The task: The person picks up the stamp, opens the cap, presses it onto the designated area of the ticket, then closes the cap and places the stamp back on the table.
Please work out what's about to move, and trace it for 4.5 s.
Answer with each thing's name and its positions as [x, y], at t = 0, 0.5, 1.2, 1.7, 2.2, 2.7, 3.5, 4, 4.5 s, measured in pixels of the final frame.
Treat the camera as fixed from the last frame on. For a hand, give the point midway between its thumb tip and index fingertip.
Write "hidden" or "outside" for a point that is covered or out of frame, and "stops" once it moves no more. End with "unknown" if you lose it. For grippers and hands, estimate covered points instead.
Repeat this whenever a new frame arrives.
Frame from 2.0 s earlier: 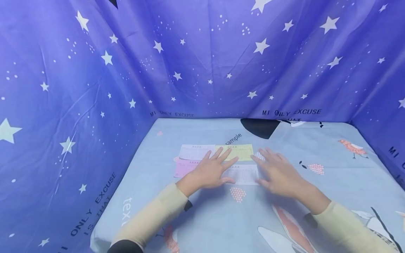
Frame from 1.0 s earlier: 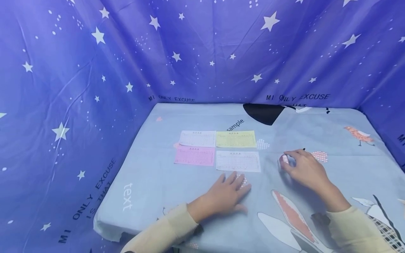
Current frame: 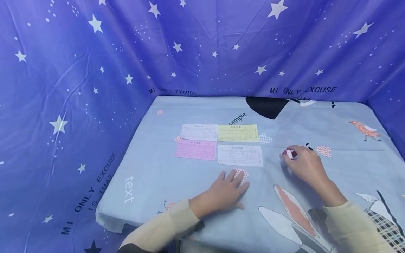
red stamp: [289, 155] [280, 154] [267, 158] [264, 159] [262, 161] [264, 162] [270, 158] stops
translucent stamp cap: hidden [268, 155] [254, 158] [250, 160] [249, 162] [247, 162] [229, 156] [221, 160] [206, 167]
left hand: [251, 197] [257, 166] [260, 155] [257, 157] [254, 159] [254, 162] [235, 153] [226, 158] [210, 163]
right hand: [290, 153] [286, 152] [271, 155] [267, 157] [263, 160] [266, 160] [274, 156] stops

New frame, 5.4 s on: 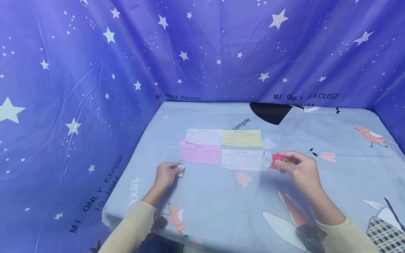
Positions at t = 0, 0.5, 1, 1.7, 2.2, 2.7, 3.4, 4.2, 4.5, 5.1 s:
red stamp: [275, 161] [277, 161] [278, 162] [279, 161] [281, 163] [283, 165] [286, 165] [283, 165] [282, 165] [280, 166]
white paper ticket: [243, 160] [243, 160] [243, 160] [243, 160] [243, 160] [243, 160] [248, 161] [248, 163] [246, 164] [248, 178]
left hand: [184, 168] [179, 166] [178, 166] [179, 162] [214, 149] [227, 152] [228, 155] [230, 150] [229, 152] [230, 166]
right hand: [279, 159] [280, 159] [282, 160] [283, 159] [285, 161] [289, 162] [292, 163] [289, 163] [287, 163] [284, 164]

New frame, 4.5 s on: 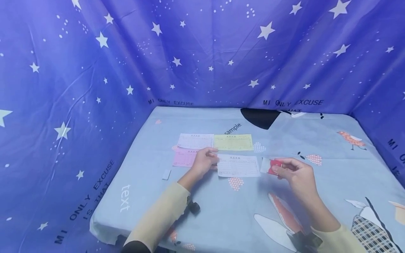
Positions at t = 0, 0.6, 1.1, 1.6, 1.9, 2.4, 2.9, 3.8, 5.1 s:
red stamp: [272, 167] [270, 168] [266, 175] [257, 187] stops
white paper ticket: [239, 166] [241, 180] stops
left hand: [221, 156] [222, 170] [221, 171] stops
right hand: [277, 164] [274, 166] [268, 174] [260, 189] [259, 191] stops

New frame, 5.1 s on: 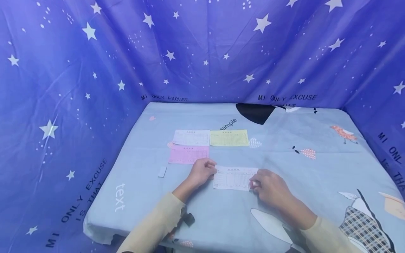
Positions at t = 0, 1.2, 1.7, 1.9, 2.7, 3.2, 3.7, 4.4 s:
red stamp: [252, 185] [269, 173] [276, 172] [277, 173] [289, 176] [293, 176] [291, 175] [282, 173]
white paper ticket: [236, 178] [240, 178] [247, 168] [253, 162] [284, 140] [287, 140] [283, 141] [283, 141]
left hand: [219, 170] [221, 170] [228, 161] [234, 155] [263, 136] [269, 133] [259, 127] [220, 133]
right hand: [257, 188] [272, 172] [280, 172] [282, 174] [293, 175] [297, 176] [294, 175] [286, 173]

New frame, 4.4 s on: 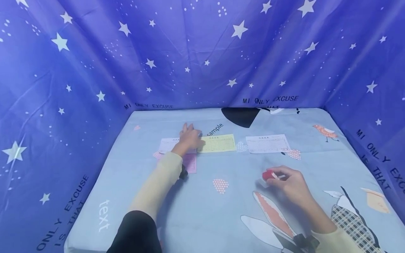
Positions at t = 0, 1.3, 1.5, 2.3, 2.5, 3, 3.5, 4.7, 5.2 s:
red stamp: [267, 176] [263, 177] [263, 178] [258, 180] [255, 182] [250, 188] [246, 191] stops
yellow paper ticket: [217, 143] [216, 146] [221, 151] [229, 189] [228, 189] [226, 189] stops
left hand: [206, 139] [207, 142] [209, 150] [219, 182] [218, 183] [217, 178] stops
right hand: [271, 176] [266, 178] [267, 179] [261, 182] [258, 183] [251, 191] [248, 194] stops

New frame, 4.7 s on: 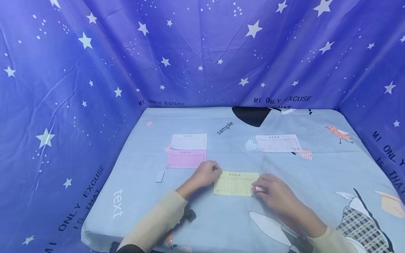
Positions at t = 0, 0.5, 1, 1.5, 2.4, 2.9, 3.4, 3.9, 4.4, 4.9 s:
red stamp: [256, 189] [256, 189] [255, 189] [256, 189] [255, 190] [255, 190] [255, 191] [261, 190] stops
yellow paper ticket: [236, 184] [236, 184] [236, 184] [236, 184] [236, 184] [237, 183] [238, 180] [247, 175] [269, 165] [285, 164]
left hand: [224, 173] [224, 173] [224, 173] [224, 174] [223, 175] [220, 174] [221, 171] [229, 166] [248, 157] [265, 157]
right hand: [258, 192] [258, 193] [258, 191] [258, 191] [260, 195] [258, 192] [259, 191] [266, 189] [268, 192] [267, 194]

